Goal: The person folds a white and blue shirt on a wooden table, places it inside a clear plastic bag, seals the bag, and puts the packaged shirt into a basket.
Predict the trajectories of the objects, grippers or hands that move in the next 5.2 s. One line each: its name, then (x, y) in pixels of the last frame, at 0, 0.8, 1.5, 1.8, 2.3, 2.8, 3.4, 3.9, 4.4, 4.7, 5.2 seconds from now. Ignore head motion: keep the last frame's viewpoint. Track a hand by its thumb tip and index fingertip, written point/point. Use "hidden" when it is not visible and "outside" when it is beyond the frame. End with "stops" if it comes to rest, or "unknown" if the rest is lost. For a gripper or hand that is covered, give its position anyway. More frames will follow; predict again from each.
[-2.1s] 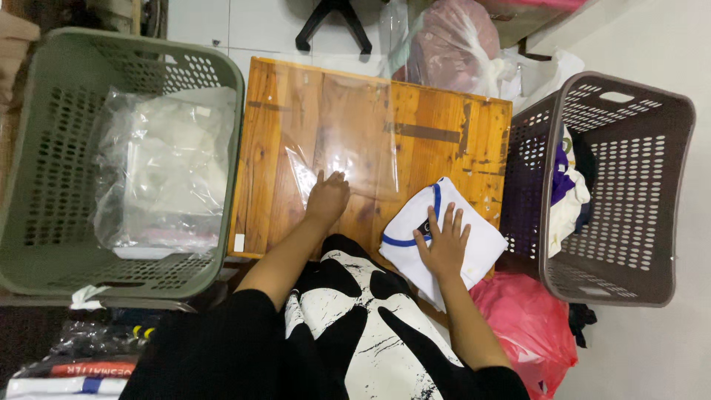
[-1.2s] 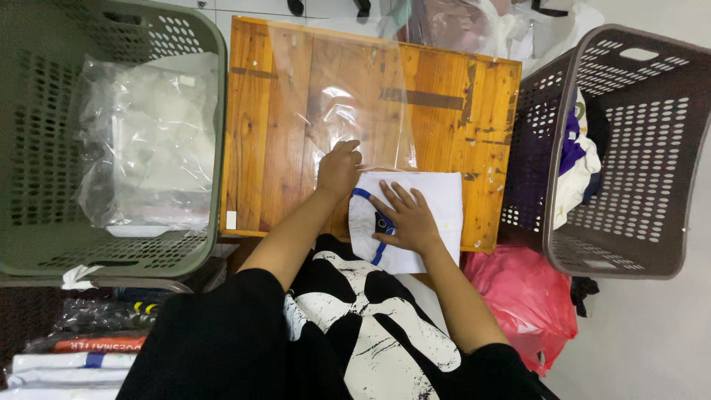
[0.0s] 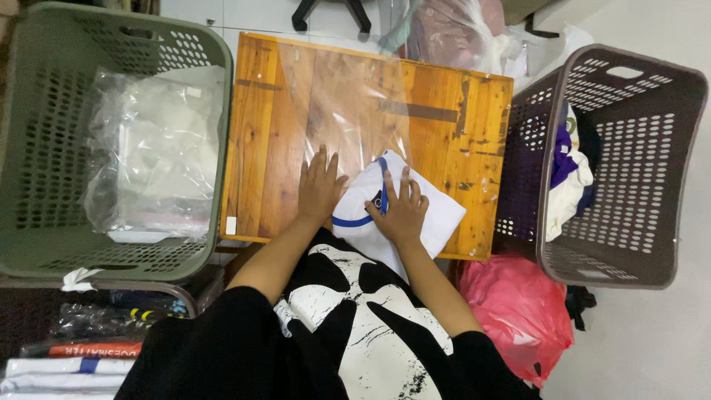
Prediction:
white shirt with blue collar: (399, 216) (396, 211) (385, 193) (383, 192) (386, 192) (381, 192) (377, 187) (370, 182) (339, 174) (335, 183) (335, 183)
clear plastic bag: (344, 113) (342, 112) (323, 108) (325, 107) (326, 107) (320, 111) (319, 104) (321, 113) (328, 105) (331, 109) (338, 128)
left hand: (345, 175)/(336, 154) (315, 177)/(294, 153) (317, 187)/(316, 176) (315, 181)/(310, 182) (314, 183)/(311, 182) (318, 191)/(314, 190) (321, 196)/(317, 189) (327, 196)/(332, 174) (302, 185)/(277, 155) (296, 155)/(287, 153) (293, 170)/(287, 164)
right hand: (366, 201)/(387, 173) (358, 236)/(365, 202) (342, 210)/(341, 182) (322, 221)/(331, 184) (336, 197)/(334, 177) (341, 193)/(344, 171) (325, 197)/(327, 163) (358, 228)/(355, 201) (343, 219)/(337, 205) (399, 152)/(398, 150) (390, 188)/(392, 185)

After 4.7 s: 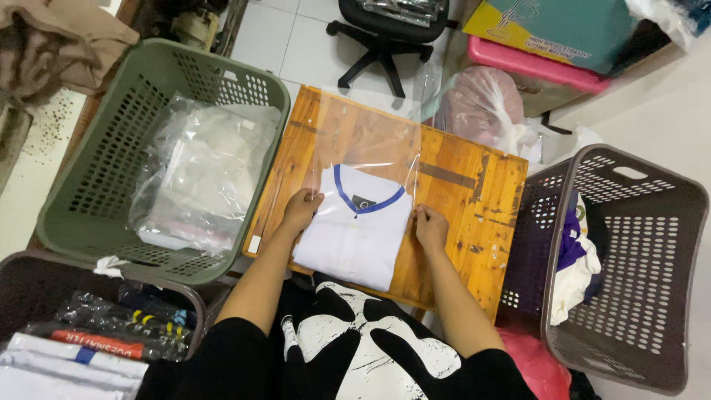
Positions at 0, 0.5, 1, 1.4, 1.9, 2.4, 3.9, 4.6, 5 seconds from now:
white shirt with blue collar: (354, 228) (354, 228) (354, 228) (355, 217) (366, 193) (376, 166) (368, 181) stops
clear plastic bag: (364, 161) (367, 178) (355, 210) (356, 205) (366, 193) (373, 174) (366, 189) (370, 190) (375, 188)
left hand: (325, 195)/(316, 192) (319, 207)/(315, 202) (305, 256)/(300, 249) (308, 271)/(308, 228) (317, 235)/(307, 219) (330, 207)/(314, 202) (318, 245)/(317, 229) (362, 216)/(361, 182) (368, 234)/(362, 220)
right hand: (418, 209)/(416, 206) (404, 239)/(406, 238) (393, 281)/(395, 279) (375, 303)/(398, 262) (389, 251)/(403, 251) (397, 225)/(405, 231) (393, 238)/(411, 220) (360, 214)/(381, 187) (392, 203)/(407, 162)

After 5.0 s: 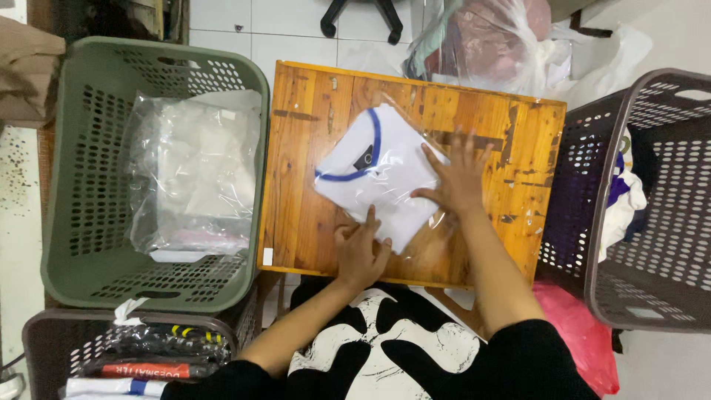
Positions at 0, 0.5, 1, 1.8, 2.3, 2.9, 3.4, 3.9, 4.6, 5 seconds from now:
white shirt with blue collar: (381, 178) (402, 177) (393, 197) (397, 192) (405, 200) (403, 216) (422, 238) (411, 238) (403, 237) (398, 241)
clear plastic bag: (389, 184) (415, 181) (406, 197) (415, 191) (420, 197) (419, 206) (432, 220) (419, 221) (404, 236) (399, 240)
left hand: (389, 240)/(380, 222) (378, 205)/(377, 171) (377, 230)/(364, 193) (373, 176)/(367, 145) (376, 185)/(359, 160) (400, 144)/(394, 145) (395, 160)/(397, 163) (381, 154)/(376, 166) (361, 170)/(355, 176) (347, 171)/(343, 163)
right hand: (412, 195)/(422, 144) (392, 212)/(410, 180) (401, 223)/(418, 187) (408, 178)/(419, 148) (451, 252)/(459, 254) (486, 211)/(475, 219) (515, 210)/(503, 209) (500, 193)/(513, 182) (479, 194)/(476, 185) (473, 198)/(463, 205)

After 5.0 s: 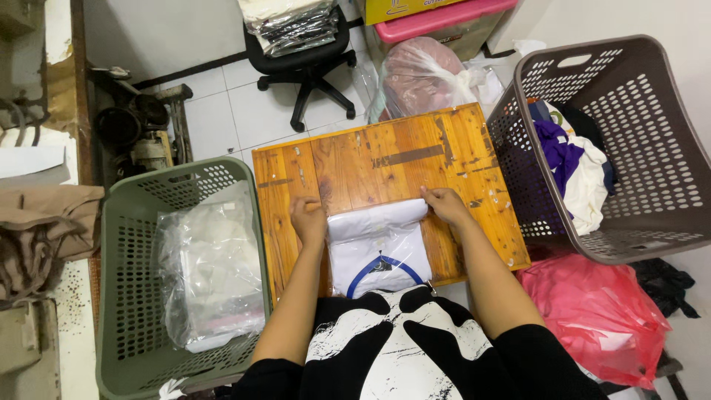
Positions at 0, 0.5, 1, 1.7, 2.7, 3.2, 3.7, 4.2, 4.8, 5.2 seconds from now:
white shirt with blue collar: (379, 247) (378, 243) (368, 223) (376, 227) (355, 161) (367, 214) stops
clear plastic bag: (379, 246) (377, 242) (366, 223) (372, 225) (347, 159) (362, 214) (363, 218) (361, 223) (355, 223) (354, 224)
left hand: (319, 206)/(315, 200) (330, 217)/(324, 214) (311, 217)/(316, 227) (321, 222)/(321, 229) (302, 180)/(297, 176) (311, 260)/(313, 243) (327, 284)/(328, 278) (316, 287)/(320, 276) (322, 301)/(324, 295) (326, 308)/(325, 296)
right hand: (422, 190)/(422, 200) (416, 208)/(420, 196) (393, 204)/(402, 177) (380, 169)/(385, 152) (412, 154)/(410, 153) (422, 254)/(406, 222) (417, 264)/(412, 258) (426, 284)/(414, 271) (319, 300)/(313, 297) (318, 304)/(316, 300)

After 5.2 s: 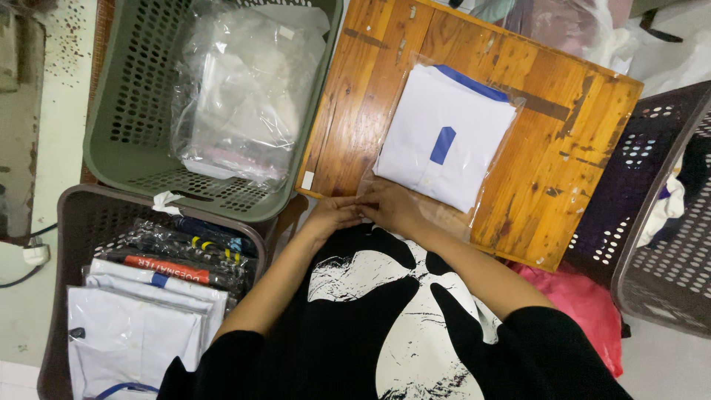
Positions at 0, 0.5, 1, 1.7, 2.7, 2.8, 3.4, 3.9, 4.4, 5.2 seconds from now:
left hand: (360, 214)/(362, 200) (363, 213)/(365, 195) (361, 212)/(362, 197) (362, 214)/(364, 193) (359, 197)/(360, 195) (359, 202)/(356, 200) (358, 206)/(359, 200) (360, 197)/(362, 199) (367, 194)/(364, 199) (355, 199)/(355, 202)
right hand: (359, 208)/(357, 203) (358, 211)/(359, 209) (359, 215)/(366, 212) (359, 215)/(357, 203) (361, 218)/(368, 208) (360, 227)/(365, 209) (357, 213)/(355, 207) (362, 209)/(361, 203) (366, 212)/(370, 209) (492, 231)/(493, 230)

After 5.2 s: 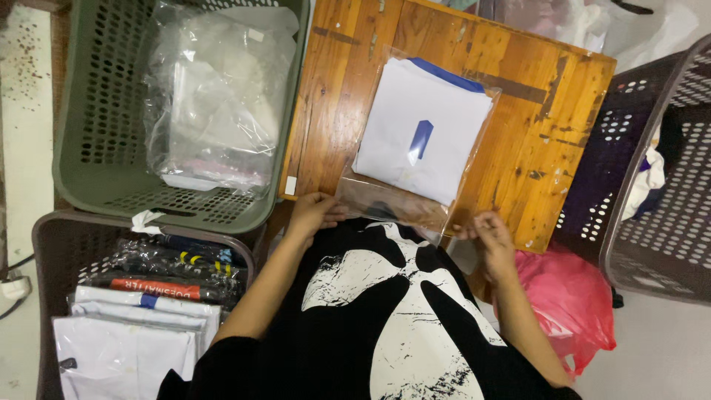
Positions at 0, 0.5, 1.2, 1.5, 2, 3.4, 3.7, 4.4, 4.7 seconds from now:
clear plastic bag: (418, 144) (421, 143) (425, 145) (424, 141) (423, 131) (429, 125) (425, 122) (439, 119) (436, 118)
left hand: (338, 200)/(339, 203) (340, 201)/(339, 203) (346, 182)/(359, 181) (344, 180)/(355, 175) (350, 164)/(351, 167) (365, 159)/(354, 159) (354, 139)/(350, 146) (409, 149)/(417, 124) (409, 147)/(417, 122)
right hand: (476, 220)/(477, 219) (522, 255)/(526, 250) (457, 226)/(452, 217) (460, 217)/(455, 217) (462, 196)/(458, 205) (471, 180)/(468, 191) (475, 168)/(470, 181) (434, 161)/(448, 132) (431, 157)/(446, 126)

